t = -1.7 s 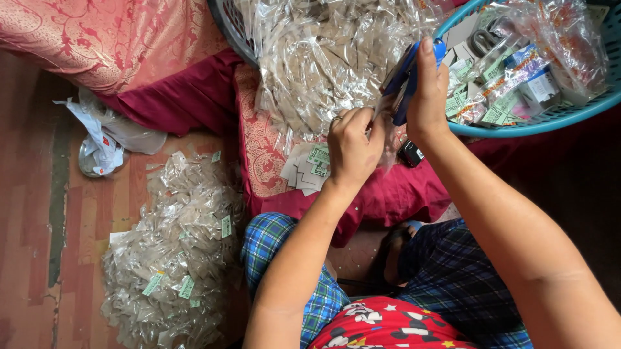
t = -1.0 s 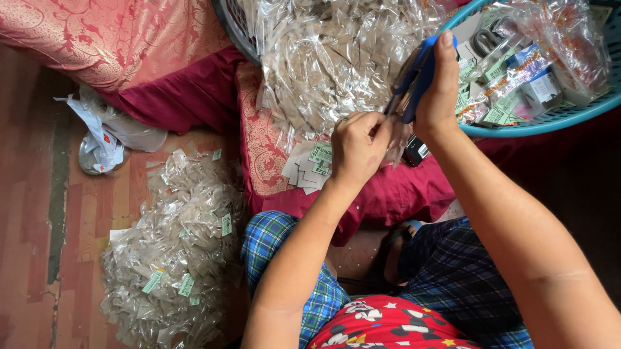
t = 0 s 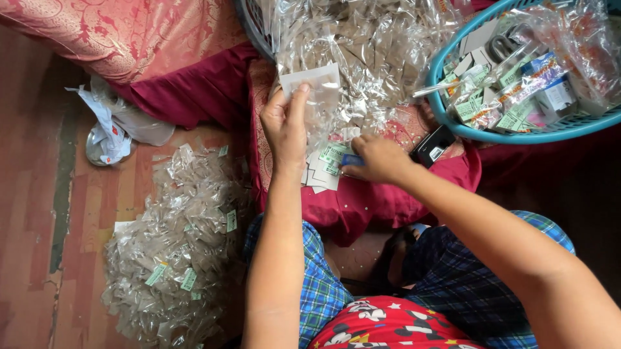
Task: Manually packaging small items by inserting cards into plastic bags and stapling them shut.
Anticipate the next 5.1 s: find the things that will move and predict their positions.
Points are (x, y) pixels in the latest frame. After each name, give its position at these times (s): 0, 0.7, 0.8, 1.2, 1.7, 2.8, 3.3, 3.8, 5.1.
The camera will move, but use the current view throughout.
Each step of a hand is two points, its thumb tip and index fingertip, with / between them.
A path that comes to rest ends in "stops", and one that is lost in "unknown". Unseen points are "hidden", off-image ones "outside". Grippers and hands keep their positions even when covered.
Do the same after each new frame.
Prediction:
blue stapler: (352, 161) (376, 164) stops
black hole punch: (433, 146) (406, 118) (403, 116) (394, 110) (386, 124) (427, 149) stops
clear plastic bags stapled to a card: (315, 102) (352, 128) (353, 128) (357, 133) (357, 139) (177, 247) hidden hidden hidden
left hand: (310, 82)/(314, 101) (342, 99)/(349, 108) (342, 99)/(350, 108) (345, 104)/(349, 111) (347, 101)/(352, 108) (52, 143)/(34, 124) unknown
right hand: (347, 168)/(357, 149) (407, 111)/(412, 112) (406, 109)/(408, 99) (391, 106)/(385, 95) (387, 116)/(385, 102) (396, 144)/(393, 117) (395, 144)/(389, 125) (398, 147)/(392, 128) (392, 151)/(386, 125)

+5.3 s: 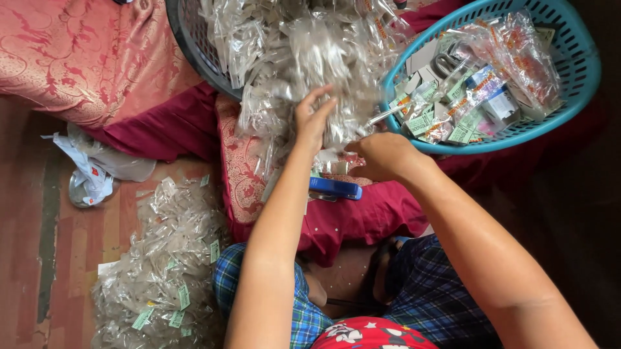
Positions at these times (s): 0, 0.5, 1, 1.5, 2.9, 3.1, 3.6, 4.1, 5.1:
large clump of clear plastic bags: (328, 68) (285, 94) stops
small bunch of clear plastic bags: hidden hidden (340, 107) (335, 97) (322, 133) (324, 132) (326, 133) (309, 136) (314, 133)
left hand: (337, 99)/(330, 86) (297, 117)/(300, 107) (321, 108)/(328, 107) (311, 90)/(312, 88) (326, 134)/(298, 100) (327, 135)/(301, 102) (325, 130)/(330, 130) (308, 127)/(313, 130) (307, 126)/(314, 126)
right hand: (354, 173)/(348, 152) (354, 131)/(345, 122) (364, 99)/(359, 94) (368, 86)/(385, 63) (322, 125)/(330, 124) (325, 120)/(331, 121) (330, 102)/(332, 108) (345, 123)/(347, 122) (319, 128)/(320, 113)

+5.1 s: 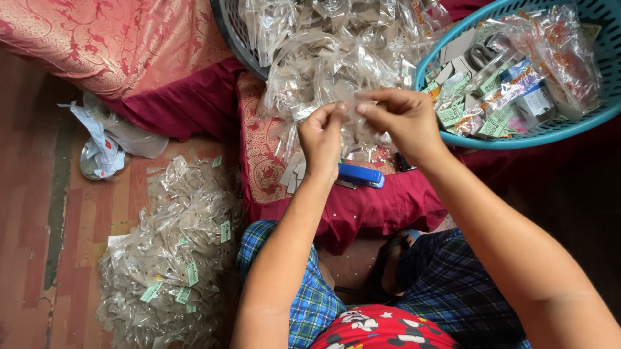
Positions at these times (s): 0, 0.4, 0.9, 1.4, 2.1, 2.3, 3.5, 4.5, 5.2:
small bunch of clear plastic bags: (349, 114) (362, 117) (363, 114) (326, 110) (376, 115) (360, 109) (365, 110) (398, 121) (392, 117)
left hand: (342, 107)/(348, 107) (359, 108)/(365, 110) (362, 106)/(366, 110) (324, 96)/(329, 100) (378, 118)/(379, 122) (359, 107)/(363, 112) (365, 108)/(369, 109) (394, 128)/(395, 130) (388, 124)/(391, 123)
right hand: (356, 109)/(358, 94) (358, 102)/(362, 96) (370, 94)/(368, 94) (372, 115)/(364, 102) (377, 89)/(374, 86) (387, 78)/(385, 74) (420, 55)/(424, 52) (389, 104)/(397, 100) (386, 86)/(385, 83)

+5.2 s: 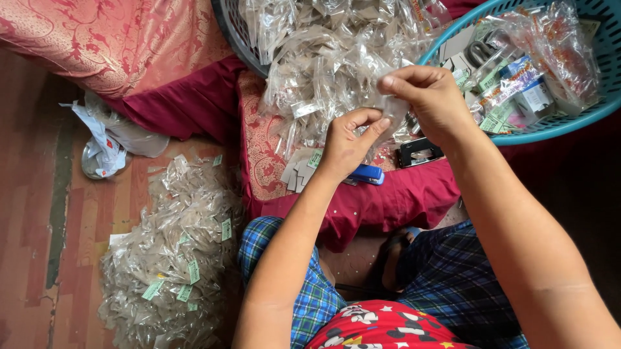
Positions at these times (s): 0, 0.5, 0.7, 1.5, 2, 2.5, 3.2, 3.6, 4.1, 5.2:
blue stapler: (365, 174) (365, 174) (365, 174) (365, 174) (365, 174) (365, 174) (365, 174) (365, 174) (365, 174) (368, 129)
small bunch of clear plastic bags: (390, 114) (363, 115) (367, 116) (369, 105) (397, 101) (395, 104) (351, 147) (364, 134) (357, 140) (321, 118)
white card with green printed front: hidden hidden hidden hidden (323, 160) (315, 146) (326, 115) (331, 107) (334, 107) (298, 91)
left hand: (387, 121)/(390, 121) (357, 100)/(362, 101) (363, 101)/(369, 102) (338, 95)/(337, 96) (320, 173)/(323, 144) (303, 141)/(309, 131) (288, 98)/(327, 95) (328, 103)/(336, 97) (349, 118)/(345, 106) (313, 97)/(316, 114)
right hand: (385, 83)/(383, 81) (356, 101)/(366, 76) (359, 95)/(365, 94) (374, 84)/(373, 85) (398, 72)/(397, 69) (395, 73)/(394, 73) (336, 126)/(337, 123) (347, 101)/(353, 81) (349, 110)/(357, 81) (362, 135)/(372, 129)

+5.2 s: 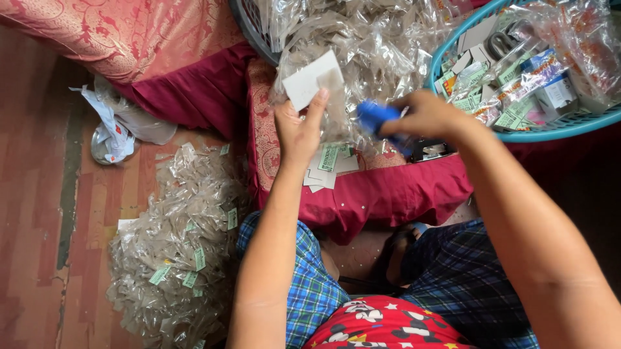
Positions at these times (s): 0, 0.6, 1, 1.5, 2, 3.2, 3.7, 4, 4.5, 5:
blue stapler: (382, 122) (445, 56) (429, 79) (457, 57) (362, 179) (383, 172) stops
small bunch of clear plastic bags: (335, 109) (395, 139) (403, 139) (392, 126) (276, 105) hidden hidden hidden hidden hidden
white card with green printed front: (312, 80) (401, 110) (403, 111) (381, 88) (257, 77) (374, 137) stops
small bunch of clear plastic bags: hidden hidden hidden hidden hidden (371, 66) (350, 85) (385, 95) stops
left hand: (328, 86)/(329, 104) (390, 122)/(388, 125) (398, 121)/(388, 134) (371, 102)/(374, 101) (256, 85)/(259, 91) (360, 103)/(369, 72) (368, 94)/(376, 99) (391, 112)/(393, 118) (380, 102)/(360, 75) (379, 100)/(358, 69)
right hand: (375, 128)/(385, 122) (448, 36)/(436, 62) (458, 48)/(437, 76) (500, 18)/(450, 46) (373, 190)/(364, 167) (390, 91)/(377, 85) (385, 92)/(378, 113) (378, 84)/(383, 94) (369, 88)/(368, 73) (383, 82)/(382, 86)

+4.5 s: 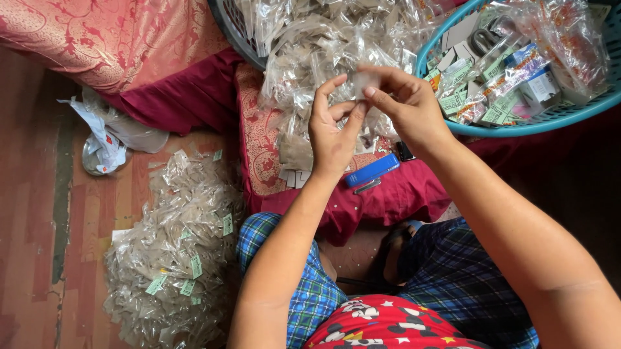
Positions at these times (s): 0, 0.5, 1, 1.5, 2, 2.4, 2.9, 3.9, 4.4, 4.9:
small bunch of clear plastic bags: (367, 99) (372, 99) (342, 86) (279, 73) (382, 108) (391, 109) (388, 115) (368, 102) stops
left hand: (365, 103)/(344, 77) (364, 101)/(342, 71) (342, 90)/(350, 87) (279, 84)/(281, 80) (374, 116)/(378, 113) (387, 123)/(389, 123) (386, 118)/(389, 118) (367, 105)/(370, 103) (358, 94)/(362, 96) (347, 97)/(360, 99)
right hand: (353, 90)/(352, 74) (367, 83)/(366, 86) (336, 122)/(334, 83) (407, 109)/(393, 102) (384, 74)/(391, 68) (386, 68)/(397, 73) (407, 52)/(412, 48) (399, 61)/(401, 56) (355, 94)/(367, 66) (365, 84)/(365, 84)

